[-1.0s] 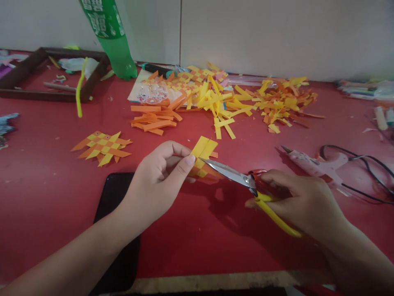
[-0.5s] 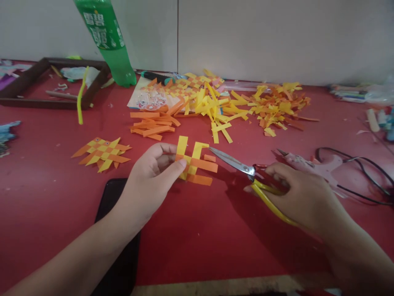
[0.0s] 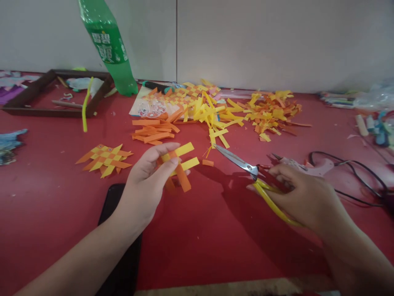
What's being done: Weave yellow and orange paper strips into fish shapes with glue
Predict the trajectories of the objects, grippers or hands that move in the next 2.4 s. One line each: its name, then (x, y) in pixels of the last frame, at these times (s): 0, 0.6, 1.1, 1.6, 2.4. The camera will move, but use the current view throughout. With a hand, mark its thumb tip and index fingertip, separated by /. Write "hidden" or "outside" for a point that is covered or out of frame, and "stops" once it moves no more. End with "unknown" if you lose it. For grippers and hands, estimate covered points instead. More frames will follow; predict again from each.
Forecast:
yellow and orange woven paper fish: (177, 167) (182, 160) (136, 158) (146, 150) (133, 154)
scissors with yellow and red handles: (255, 173) (252, 172) (255, 171) (241, 199) (238, 187)
left hand: (179, 157)/(174, 149) (181, 152)/(181, 163) (130, 136)/(148, 178) (143, 131)/(154, 164) (138, 128)/(142, 172)
right hand: (251, 184)/(270, 180) (252, 184)/(269, 180) (254, 180)/(272, 178) (250, 202)/(248, 192) (180, 173)/(181, 180)

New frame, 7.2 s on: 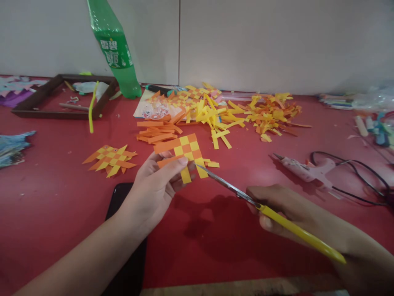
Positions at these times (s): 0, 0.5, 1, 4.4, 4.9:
yellow and orange woven paper fish: (186, 153) (185, 153) (179, 149) (185, 152) (185, 151)
left hand: (186, 158)/(169, 156) (187, 158)/(169, 156) (180, 154)/(166, 152) (193, 160)/(196, 160) (193, 159)/(195, 161)

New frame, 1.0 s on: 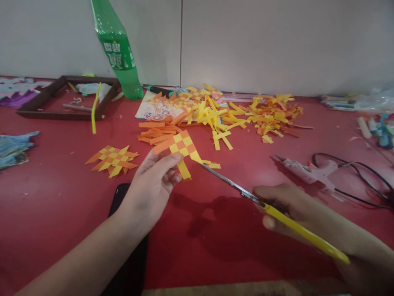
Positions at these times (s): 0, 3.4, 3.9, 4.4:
left hand: (182, 155)/(168, 153) (194, 161)/(198, 161) stops

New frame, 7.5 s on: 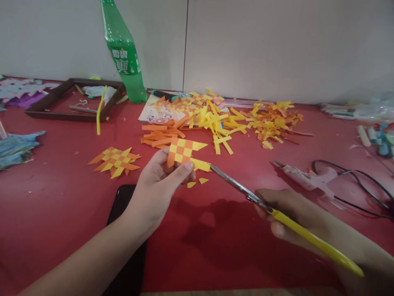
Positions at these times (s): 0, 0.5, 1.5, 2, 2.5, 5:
yellow and orange woven paper fish: (183, 153) (182, 155) (193, 155) (194, 156) (195, 159) (187, 174)
scissors with yellow and red handles: (268, 209) (265, 211) (261, 216) (262, 217) (262, 220) hidden
left hand: (191, 162)/(186, 161) (188, 159)/(184, 166) (194, 161)/(180, 150) (195, 162)/(182, 151) (197, 164)/(185, 153) (195, 165)/(179, 165)
right hand: (268, 227)/(271, 223) (263, 232)/(273, 226) (257, 239)/(268, 231) (258, 243)/(272, 233) (258, 242)/(271, 233) unknown

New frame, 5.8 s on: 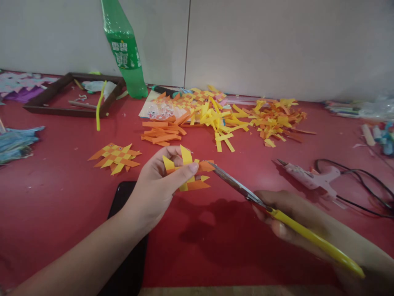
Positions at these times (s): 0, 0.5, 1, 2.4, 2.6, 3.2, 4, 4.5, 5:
yellow and orange woven paper fish: (188, 171) (188, 171) (187, 171) (183, 175) (188, 179) (185, 173) (184, 172) (182, 171) (171, 164)
scissors with yellow and red handles: hidden (269, 210) (268, 209) (263, 204) (261, 205) (267, 195) (284, 205) (302, 216) (302, 216)
left hand: (198, 163)/(181, 162) (198, 163)/(182, 161) (198, 163)/(181, 163) (194, 164)/(184, 157) (198, 169)/(191, 160) (199, 166)/(186, 165) (195, 164)/(183, 161) (196, 162)/(179, 158) (182, 153)/(167, 153)

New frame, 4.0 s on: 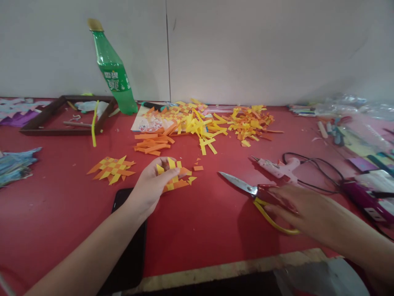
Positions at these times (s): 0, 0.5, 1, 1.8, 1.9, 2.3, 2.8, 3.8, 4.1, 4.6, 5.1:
yellow and orange woven paper fish: (173, 175) (171, 173) (161, 169) (157, 167) stops
small yellow and orange paper offcuts: (195, 173) (195, 173) (195, 173) (188, 177) (187, 177) (185, 178) (183, 184) (232, 136) (250, 118) stops
left hand: (182, 167)/(172, 166) (181, 165)/(167, 163) (169, 159)/(158, 160) (163, 157)/(154, 158) (163, 157)/(154, 158) (165, 157)/(155, 159) (166, 158)/(156, 159) (162, 155)/(150, 157) (163, 156)/(150, 158) (162, 157)/(152, 157) (163, 157)/(154, 157)
right hand: (266, 201)/(267, 199) (193, 162)/(193, 164) (193, 158)/(193, 145) (176, 184)/(167, 170) (177, 185)/(168, 176) (194, 181)/(182, 170) (187, 193)/(176, 190) unknown

